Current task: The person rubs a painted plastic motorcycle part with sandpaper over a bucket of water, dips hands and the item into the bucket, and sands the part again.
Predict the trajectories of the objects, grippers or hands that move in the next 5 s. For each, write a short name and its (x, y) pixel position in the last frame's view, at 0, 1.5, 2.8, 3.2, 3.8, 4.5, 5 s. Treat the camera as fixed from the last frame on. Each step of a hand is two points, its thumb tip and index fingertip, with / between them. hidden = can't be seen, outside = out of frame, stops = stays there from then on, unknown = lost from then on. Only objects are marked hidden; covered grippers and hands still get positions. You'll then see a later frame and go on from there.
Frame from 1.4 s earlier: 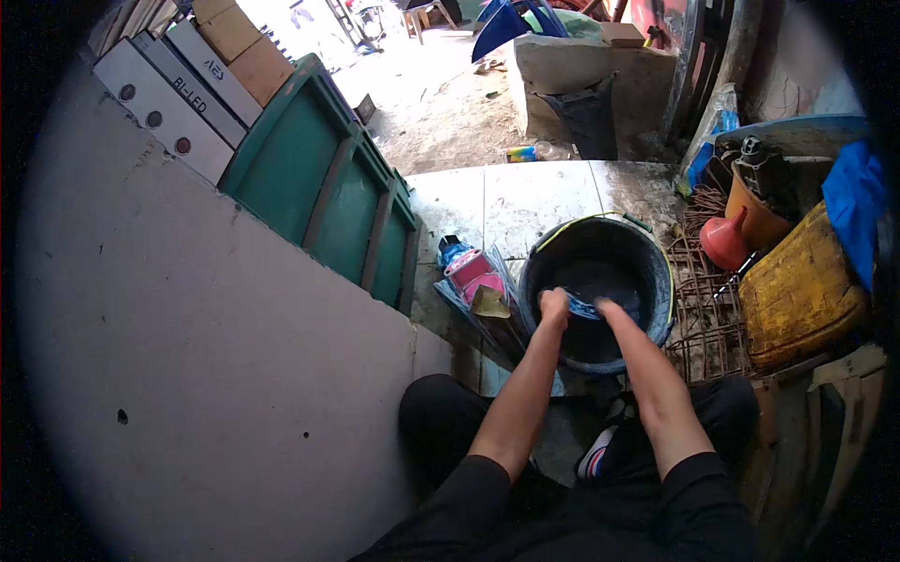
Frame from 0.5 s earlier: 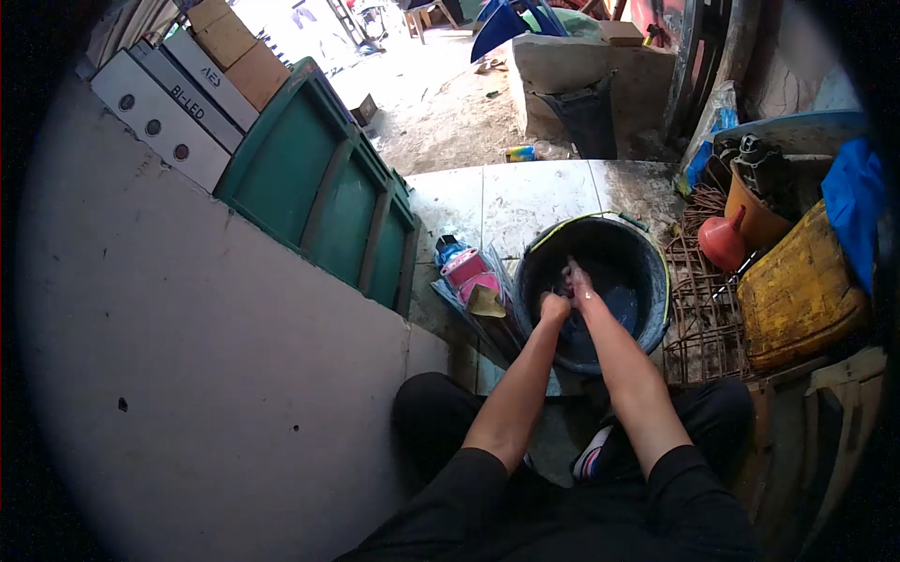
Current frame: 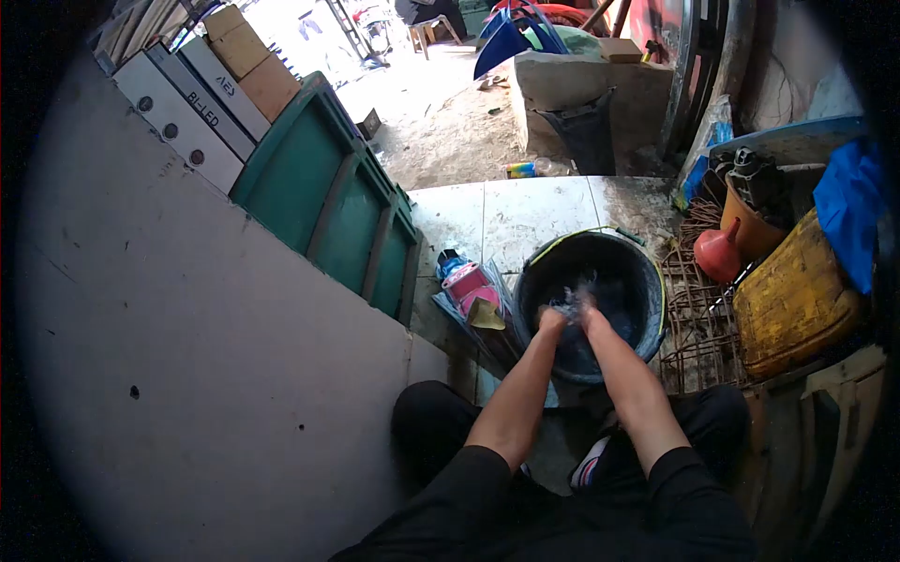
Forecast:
blue and white painted plastic motorcycle part: (568, 305) (586, 260) (610, 291) (642, 266) (649, 256) (647, 271) (652, 272)
small piece of sandpaper: hidden hidden (556, 253) (593, 282) (603, 240) (593, 231) (608, 248)
left hand: (564, 311)/(552, 310) (568, 249)/(564, 243) (559, 245)/(560, 236) (603, 289)/(596, 272) (595, 272)/(615, 246) (593, 262)/(604, 235) (597, 297)/(622, 254)
right hand: (570, 286)/(573, 293) (601, 272)/(607, 265) (626, 265)/(611, 259) (667, 250)/(642, 241) (706, 243)/(650, 224) (677, 243)/(639, 231) (682, 236)/(651, 226)

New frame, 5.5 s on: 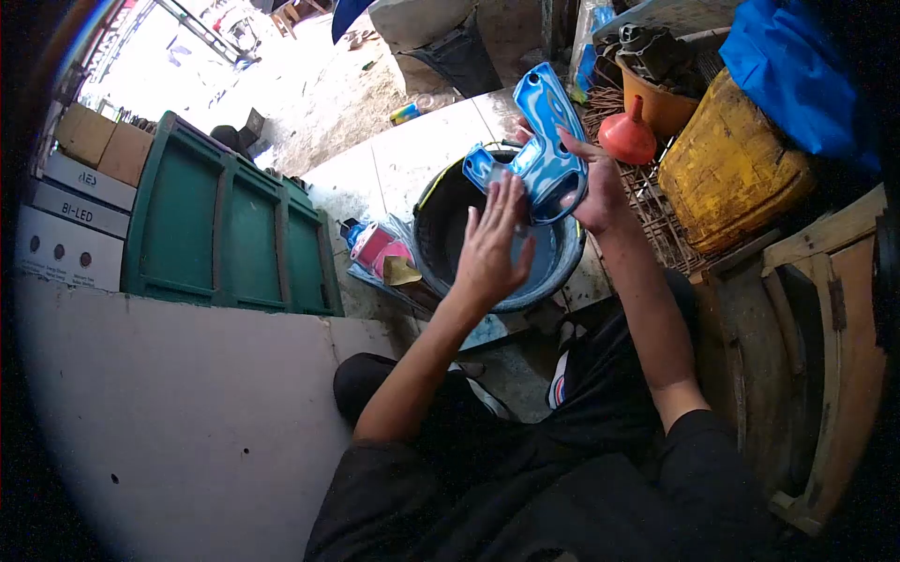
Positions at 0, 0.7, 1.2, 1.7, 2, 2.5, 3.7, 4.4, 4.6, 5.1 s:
blue and white painted plastic motorcycle part: (544, 164) (556, 184) (572, 177) (566, 177) (567, 176) (567, 181) (563, 181) (563, 181) (566, 183) (574, 174)
small piece of sandpaper: (503, 183) (467, 161) (523, 177) (483, 177) (485, 170) (507, 199) (497, 194) (473, 182) (503, 193) (462, 184)
left hand: (530, 239)/(514, 177) (491, 214)/(485, 162) (519, 221)/(536, 191) (495, 204)/(497, 184) (494, 205)/(499, 182) (514, 223)/(515, 200) (501, 213)/(511, 204) (478, 200)/(487, 192) (502, 214)/(513, 204) (469, 194)/(475, 183)
right hand: (560, 127)/(525, 120) (604, 138)/(561, 130) (613, 143)/(581, 131) (620, 143)/(585, 129) (620, 142)/(583, 130) (619, 142)/(578, 131) (614, 147)/(577, 136) (617, 142)/(578, 132) (619, 140)/(578, 130) (628, 140)/(587, 126)

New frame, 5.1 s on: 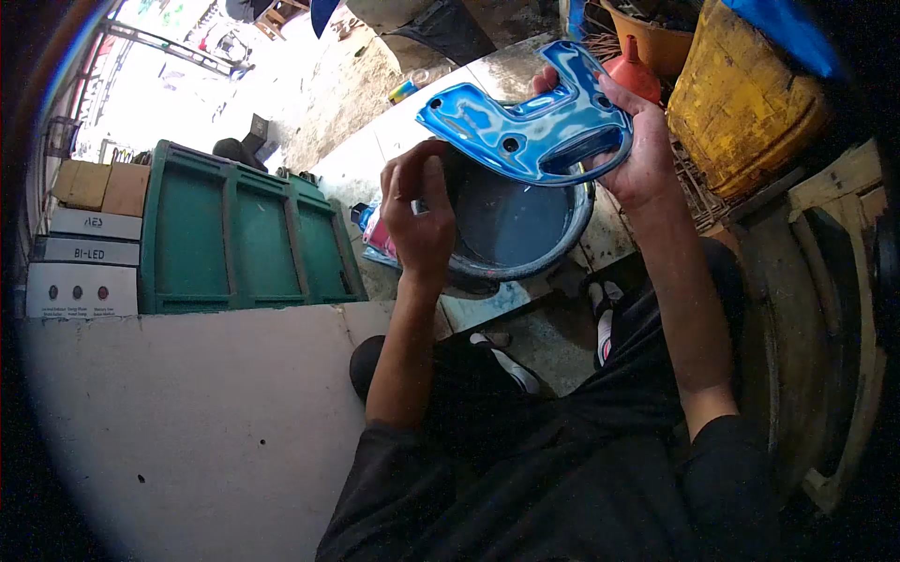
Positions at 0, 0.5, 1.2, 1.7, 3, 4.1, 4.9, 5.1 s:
blue and white painted plastic motorcycle part: (551, 122) (547, 128) (554, 132) (550, 132) (554, 138) (545, 142) stops
small piece of sandpaper: (430, 153) (467, 158) (453, 163) (416, 147) (435, 143) (436, 150) (468, 163) (430, 148)
left hand: (439, 163)/(443, 150) (480, 176)/(479, 159) (472, 168)/(470, 146) (439, 154)/(439, 148) (461, 163)/(454, 133) (466, 181)/(446, 132) (508, 228)/(497, 162) (463, 179)/(446, 137)
right hand: (606, 75)/(557, 67) (602, 73)/(552, 67) (605, 71)/(561, 56) (601, 77)/(549, 66) (600, 79)/(552, 69) (587, 87)/(539, 82) stops

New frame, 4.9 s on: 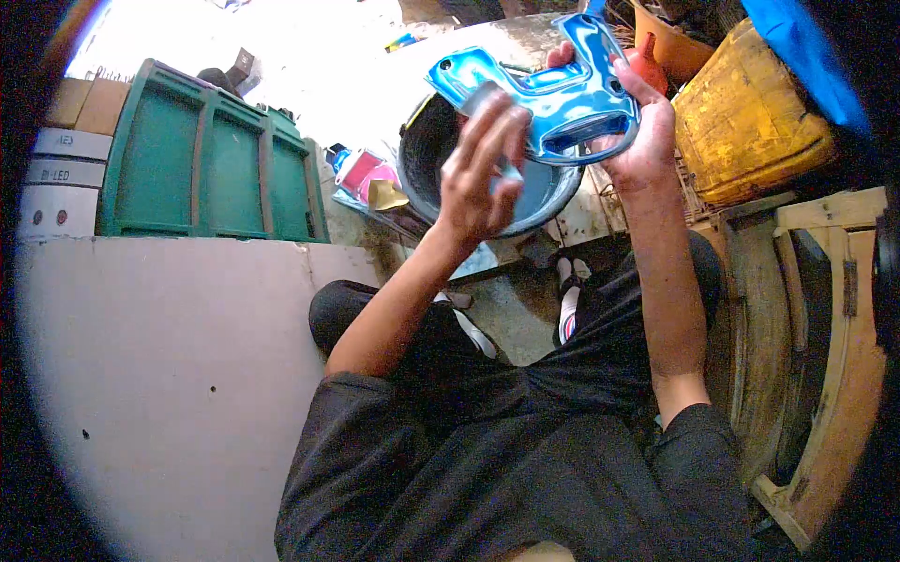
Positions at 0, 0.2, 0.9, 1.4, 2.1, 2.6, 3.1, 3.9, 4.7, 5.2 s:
blue and white painted plastic motorcycle part: (562, 101) (558, 106) (553, 106) (552, 111) (552, 113) (565, 107) (550, 116) (563, 150) (573, 162) (576, 181)
small piece of sandpaper: (485, 103) (443, 83) (444, 87) (474, 102) (482, 102) (494, 104) (458, 97) (506, 117) (508, 131) (453, 85)
left hand: (516, 175)/(514, 109) (473, 120)/(460, 78) (484, 116)/(464, 73) (512, 147)/(501, 104) (512, 138)/(507, 98) (513, 131)/(524, 99) (481, 118)/(464, 79) (521, 148)/(533, 116) (530, 176)/(541, 146) (498, 117)/(485, 69)
right hand: (623, 63)/(568, 44) (622, 64)/(573, 45) (614, 70)/(567, 53) (602, 79)/(563, 67) (598, 84)/(558, 64) (611, 85)/(570, 60) (603, 85)/(561, 64) (628, 42)/(562, 42) (647, 42)/(568, 37) (632, 41)/(552, 54)

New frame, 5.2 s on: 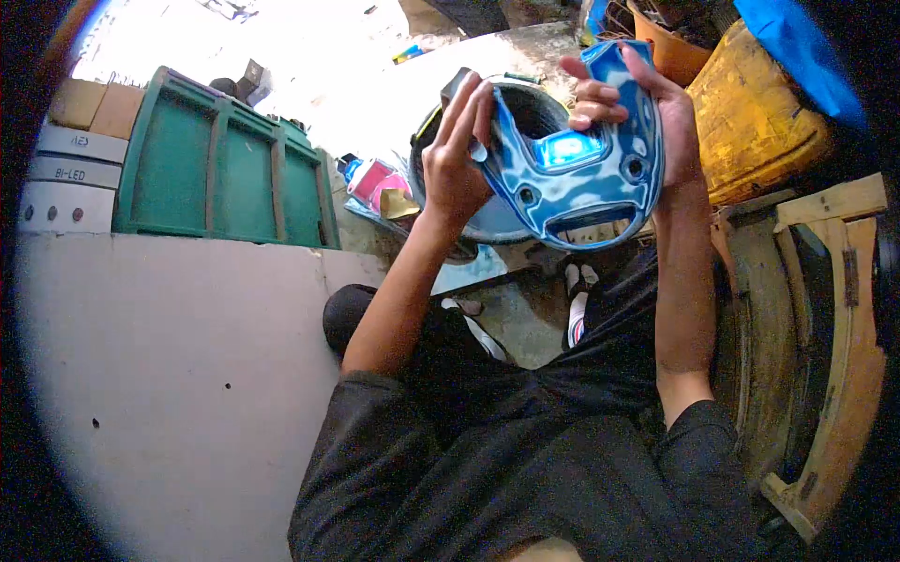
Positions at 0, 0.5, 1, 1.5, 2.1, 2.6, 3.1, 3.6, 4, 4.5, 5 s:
small piece of sandpaper: (463, 96) (512, 120) (490, 114) (488, 118) (477, 112) (466, 120) (450, 118) (455, 109) (461, 110) stops
left hand: (505, 125)/(491, 80) (529, 166)/(538, 118) (514, 146)/(511, 96) (505, 138)/(515, 101) (499, 131)/(505, 103) (494, 134)/(497, 110) (478, 134)/(479, 112) (482, 129)/(484, 101) (486, 132)/(491, 99) (492, 125)/(499, 93) (478, 119)/(473, 87)

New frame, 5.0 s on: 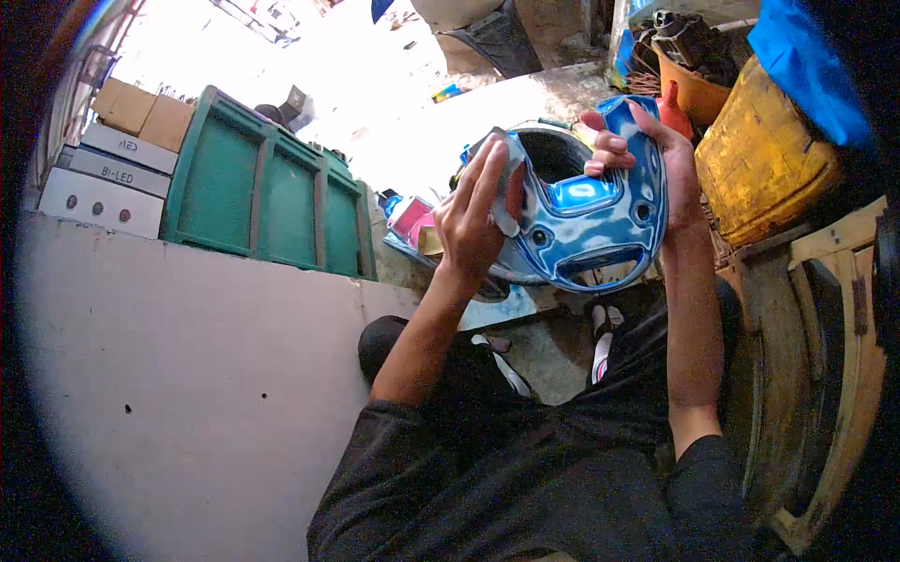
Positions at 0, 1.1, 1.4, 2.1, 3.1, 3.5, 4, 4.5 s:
blue and white painted plastic motorcycle part: (591, 226) (591, 147) (581, 152) (582, 147) (569, 147) (567, 154) (561, 157) (555, 161)
small piece of sandpaper: (499, 157) (515, 146) (507, 167) (526, 163) (511, 160) stops
left hand: (513, 171)/(509, 143) (532, 207)/(516, 134) (525, 220)/(497, 151) (546, 217)/(522, 146) (524, 223)/(508, 147) (536, 235)/(513, 160) (535, 183)/(502, 156) (520, 184)/(507, 163)
right hand: (634, 102)/(575, 114) (622, 114)/(576, 109) (614, 121)/(570, 116) (608, 128)/(568, 118) (595, 137)/(555, 123) (585, 143)/(550, 130) (576, 146)/(545, 133) (567, 157)/(539, 145)

